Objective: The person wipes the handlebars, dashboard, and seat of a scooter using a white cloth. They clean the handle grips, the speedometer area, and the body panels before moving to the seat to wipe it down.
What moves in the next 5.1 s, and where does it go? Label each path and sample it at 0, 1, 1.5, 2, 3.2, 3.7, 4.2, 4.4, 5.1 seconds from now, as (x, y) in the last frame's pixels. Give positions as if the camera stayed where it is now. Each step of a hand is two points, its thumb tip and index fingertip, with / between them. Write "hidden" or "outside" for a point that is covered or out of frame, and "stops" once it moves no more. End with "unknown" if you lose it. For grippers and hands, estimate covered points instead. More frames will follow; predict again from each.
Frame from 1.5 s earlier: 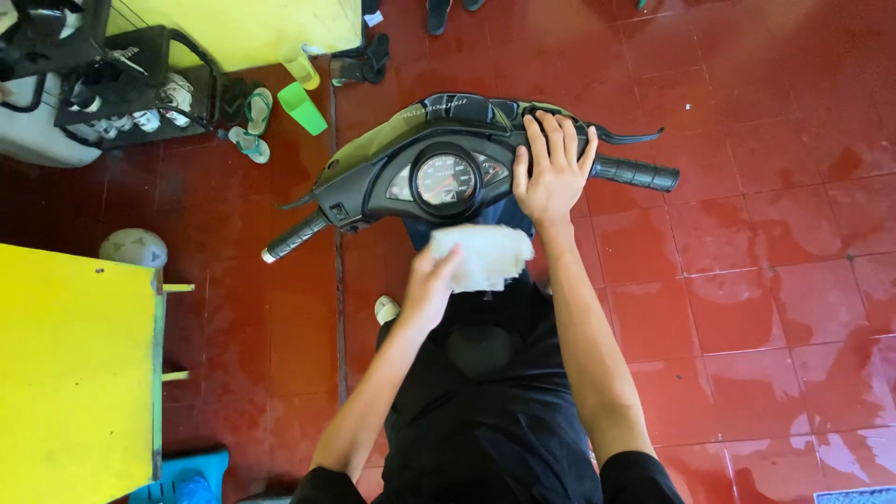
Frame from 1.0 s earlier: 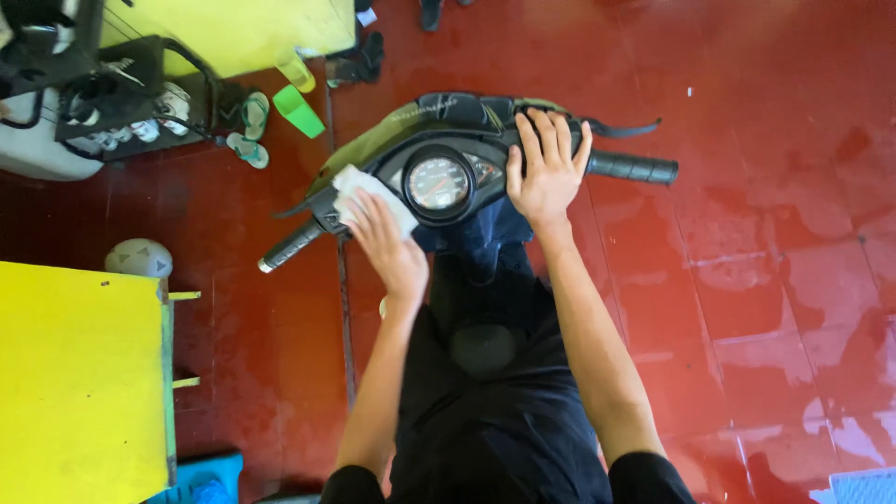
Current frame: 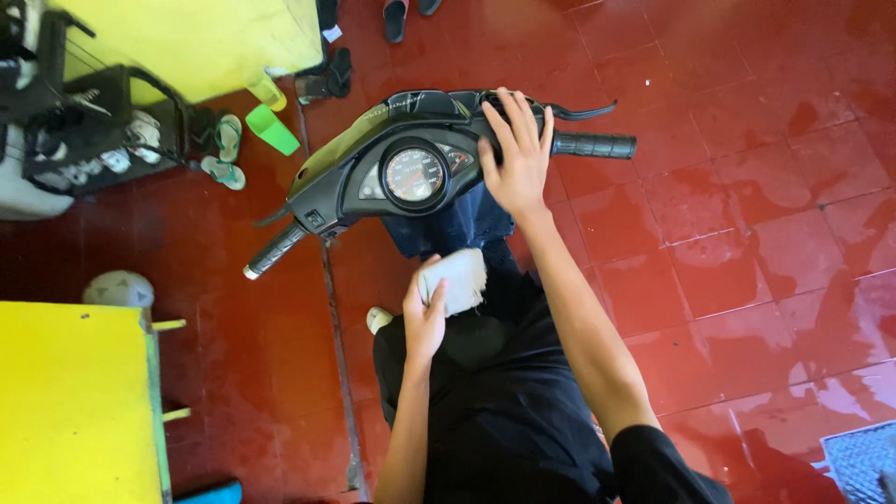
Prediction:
white cloth: (456, 280) (529, 107) (517, 107) (442, 89) (439, 103) (439, 107) (460, 264) (441, 348) (429, 483)
left hand: (446, 283)/(438, 259) (413, 136)/(371, 122) (414, 129)/(371, 118) (395, 131)/(371, 116) (522, 277)/(484, 275) (575, 486)/(569, 485) outside outside outside
right hand: (480, 141)/(483, 109) (528, 108)/(522, 72) (532, 112)/(511, 71) (455, 107)/(417, 72) (450, 110)/(419, 92) (439, 105)/(453, 94) (461, 262)/(438, 258) (462, 336)/(423, 349) (445, 468)/outside

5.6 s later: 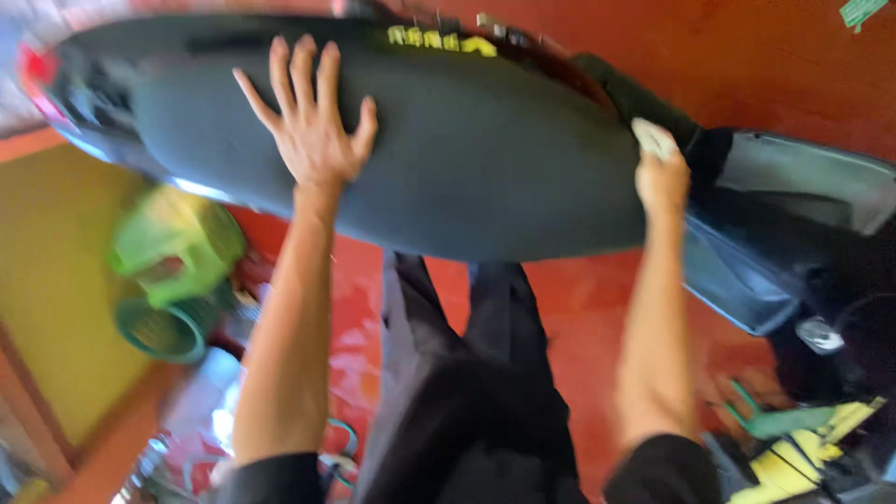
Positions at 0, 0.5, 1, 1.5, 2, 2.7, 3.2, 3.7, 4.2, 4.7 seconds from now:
white cloth: (652, 139) (413, 106) (643, 185) (634, 196) (476, 129) (649, 216) (476, 157) (616, 195) (454, 172) (607, 214)
left hand: (373, 101)/(331, 49) (358, 97)/(346, 50) (360, 90)/(342, 43) (355, 100)/(339, 54) stops
right hand: (645, 140)/(635, 121) (395, 146)/(380, 115) (615, 195)/(629, 159) (617, 198)/(630, 169) (464, 138)/(451, 109) (625, 224)/(644, 192) (465, 168)/(449, 142) (604, 217)/(606, 173) (430, 187)/(418, 160) (587, 216)/(590, 193)

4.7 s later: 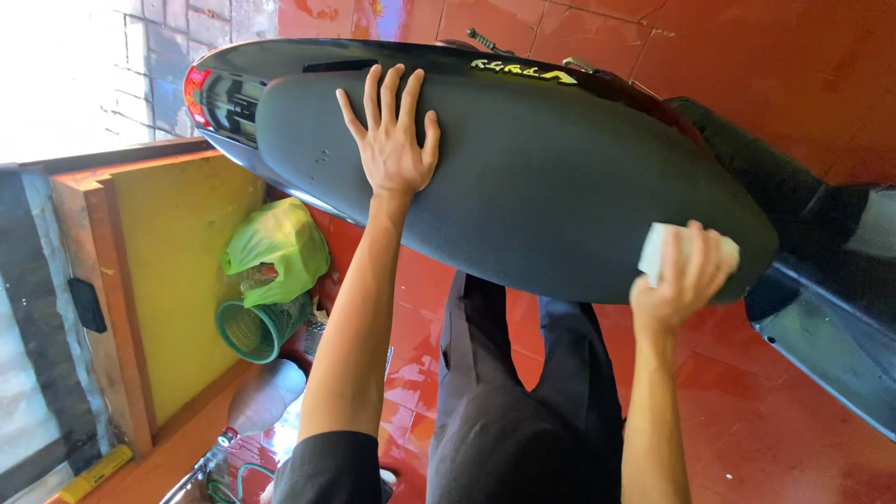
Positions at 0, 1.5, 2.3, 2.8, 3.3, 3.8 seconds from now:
white cloth: (683, 253) (530, 193) (633, 217) (622, 225) (633, 274) (570, 323)
right hand: (659, 255)/(663, 228) (507, 203)/(529, 166) (633, 231)/(623, 195) (624, 240)/(620, 203) (634, 290)/(621, 259) (579, 333)/(566, 310)

